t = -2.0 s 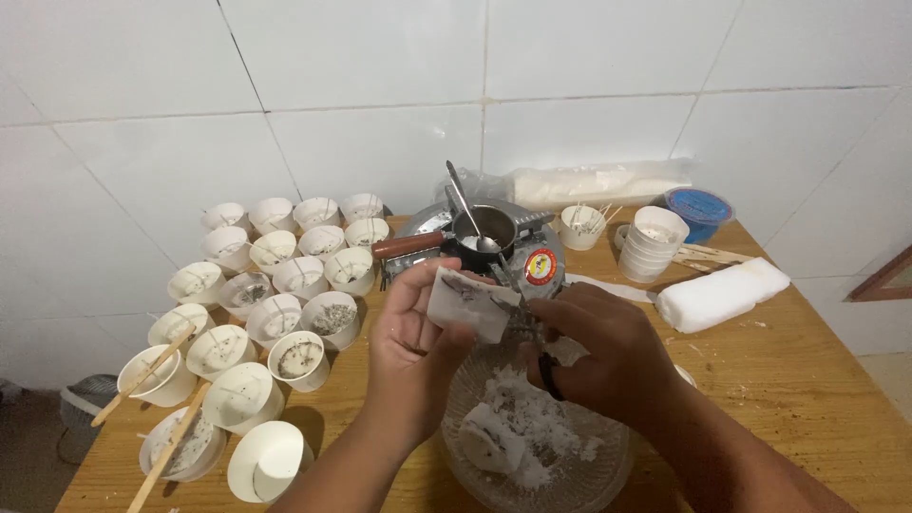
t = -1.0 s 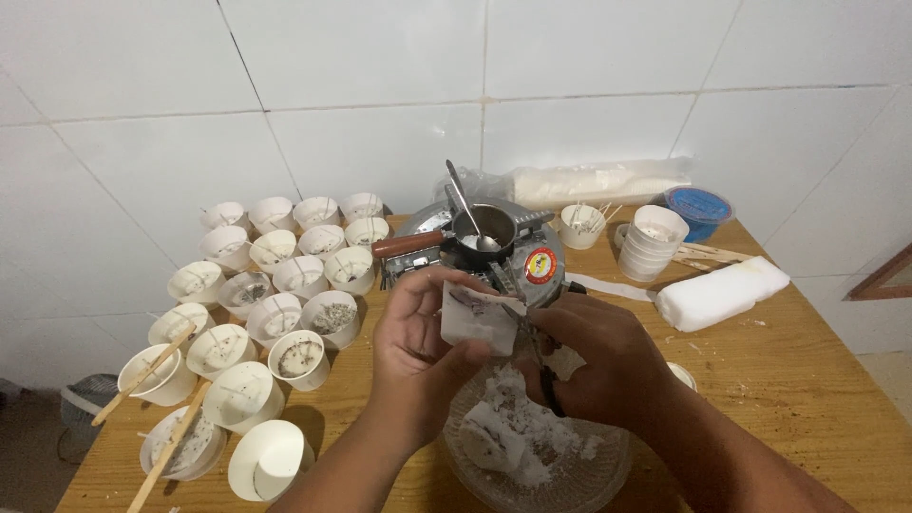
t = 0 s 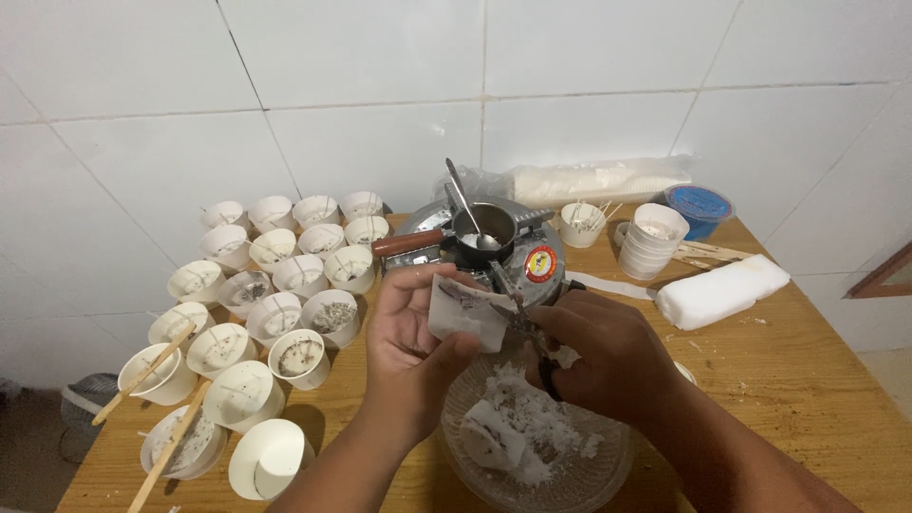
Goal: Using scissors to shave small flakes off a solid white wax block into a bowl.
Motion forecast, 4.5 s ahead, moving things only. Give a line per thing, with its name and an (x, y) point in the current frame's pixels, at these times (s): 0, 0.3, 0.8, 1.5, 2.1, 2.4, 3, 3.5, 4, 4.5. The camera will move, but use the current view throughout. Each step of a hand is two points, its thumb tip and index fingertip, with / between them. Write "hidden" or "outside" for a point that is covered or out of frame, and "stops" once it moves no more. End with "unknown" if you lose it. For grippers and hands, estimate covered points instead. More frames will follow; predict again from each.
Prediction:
small white wax block with dark specks: (470, 312) (470, 310) (464, 308) (462, 303) (461, 291) (466, 281) (465, 292) (510, 321) (517, 327) (514, 329)
black-handled scissors: (534, 338) (535, 337) (534, 331) (536, 326) (538, 332) (555, 322) (566, 347) (569, 371) stops
left hand: (478, 335)/(448, 275) (475, 332)/(447, 275) (467, 327)/(444, 272) (450, 324)/(443, 265) (437, 301)/(450, 236) (440, 292)/(454, 237) (475, 307)/(462, 262) (506, 339)/(490, 314) (512, 347)/(500, 320) (515, 349)/(497, 313)
right hand: (532, 349)/(528, 321) (536, 343)/(530, 320) (540, 340)/(534, 322) (561, 333)/(538, 319) (531, 341)/(539, 321) (532, 336)/(534, 296) (537, 381)/(539, 335) (538, 397)/(553, 374) (549, 401)/(564, 379) (544, 396)/(569, 384)

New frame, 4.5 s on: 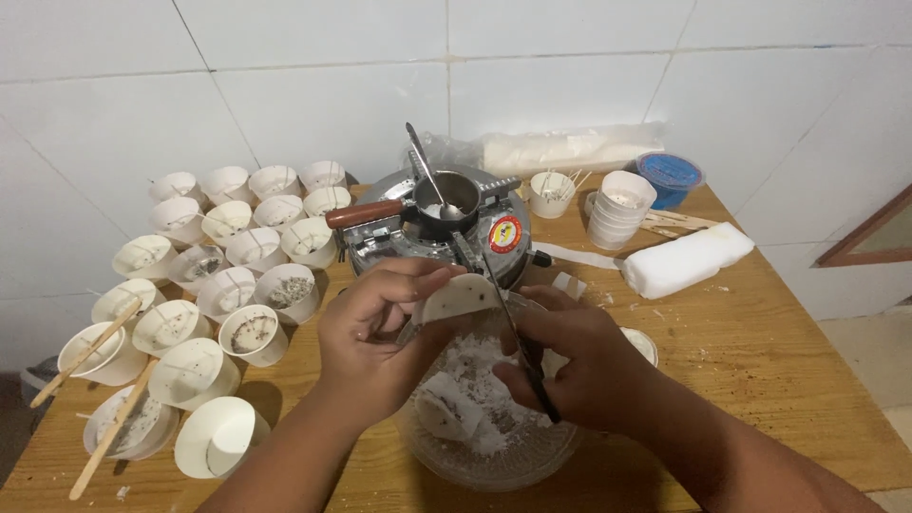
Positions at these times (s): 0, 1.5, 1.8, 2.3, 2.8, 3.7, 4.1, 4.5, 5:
left hand: (463, 321)/(441, 285) (464, 316)/(443, 296) (451, 310)/(432, 288) (455, 310)/(437, 283) (447, 309)/(427, 287) (472, 303)/(447, 277) (445, 318)/(426, 292) (452, 321)/(427, 294) (453, 319)/(435, 293)
right hand: (497, 369)/(522, 357) (492, 389)/(514, 368) (489, 368)/(519, 364) (492, 391)/(513, 366) (489, 386)/(513, 369) (498, 363)/(525, 362) (491, 394)/(515, 374) stops

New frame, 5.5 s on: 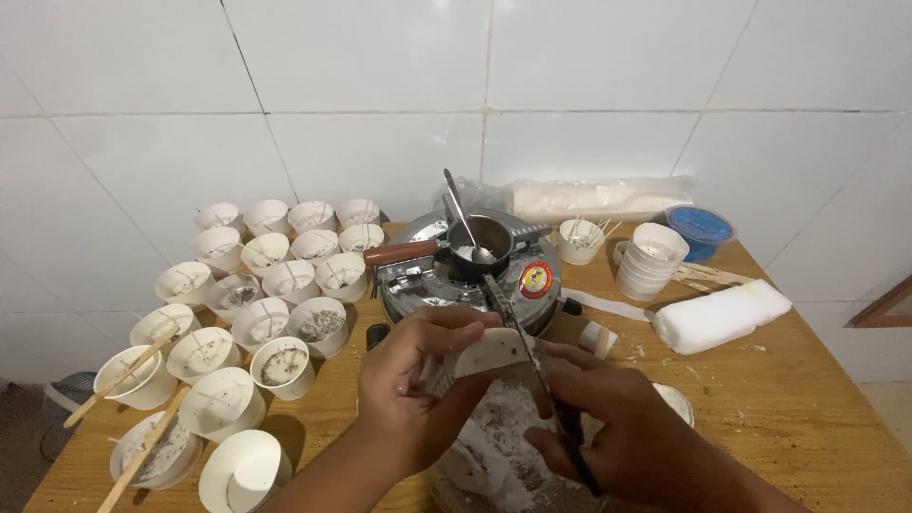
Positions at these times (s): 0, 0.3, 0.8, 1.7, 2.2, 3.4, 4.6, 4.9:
small white wax block with dark specks: (490, 352) (490, 352) (490, 359) (436, 305) (446, 343) (468, 366) stops
black-handled scissors: (551, 399) (549, 403) (548, 396) (538, 391) stops
left hand: (494, 367)/(474, 343) (493, 371)/(471, 346) (495, 375)/(472, 348) (424, 307)/(435, 279) (460, 337)/(437, 316) (485, 351)/(458, 346) (486, 344)/(462, 348) (486, 343)/(463, 348)
right hand: (527, 434)/(558, 421) (528, 442)/(552, 422) (524, 422)/(566, 426) (517, 424)/(532, 397) (512, 429)/(529, 382) (521, 408)/(550, 408) (527, 397)/(550, 403) (524, 412)/(559, 419)

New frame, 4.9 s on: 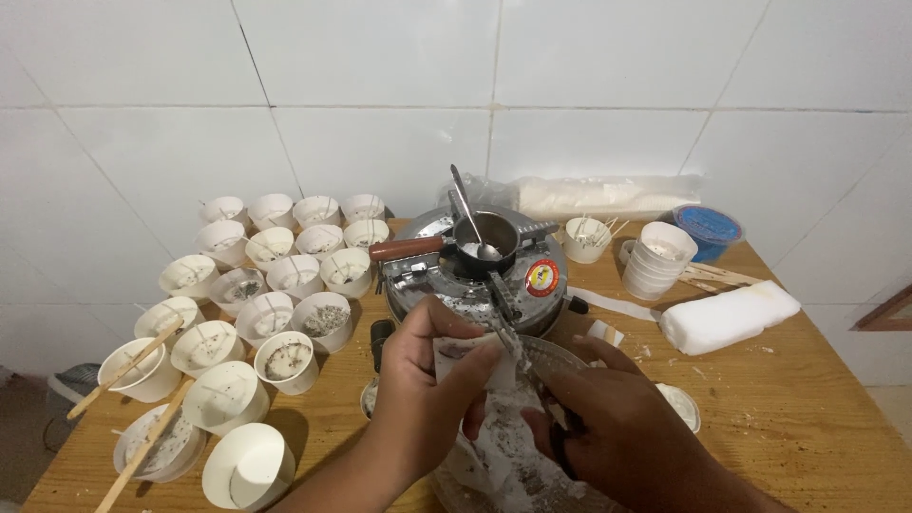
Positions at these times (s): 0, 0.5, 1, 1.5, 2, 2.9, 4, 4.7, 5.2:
right hand: (532, 412)/(567, 419) (524, 414)/(553, 410) (517, 431)/(520, 382) (514, 440)/(547, 417) (517, 433)/(532, 406) (514, 426)/(557, 424) (516, 426)/(554, 421) (511, 441)/(534, 409) (515, 424)/(558, 420)

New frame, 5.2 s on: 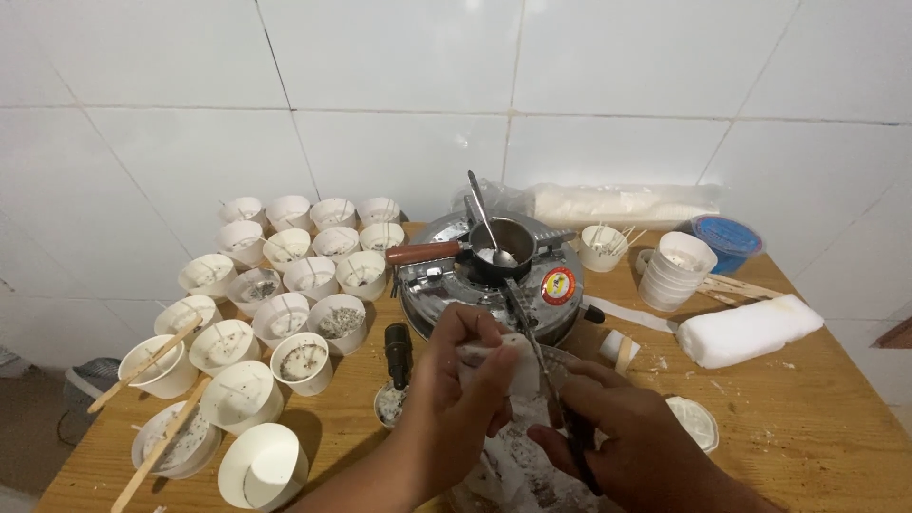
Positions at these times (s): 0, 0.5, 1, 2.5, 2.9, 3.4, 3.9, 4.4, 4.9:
left hand: (509, 346)/(497, 349) (507, 355)/(522, 337) (507, 360)/(520, 344) (517, 357)/(519, 340) stops
right hand: (531, 433)/(575, 430) (532, 447)/(532, 368) (530, 442)/(563, 419) (521, 457)/(565, 427) (524, 457)/(564, 430) (528, 438)/(565, 429) (529, 441)/(575, 437) (526, 445)/(568, 433) (526, 450)/(568, 435)

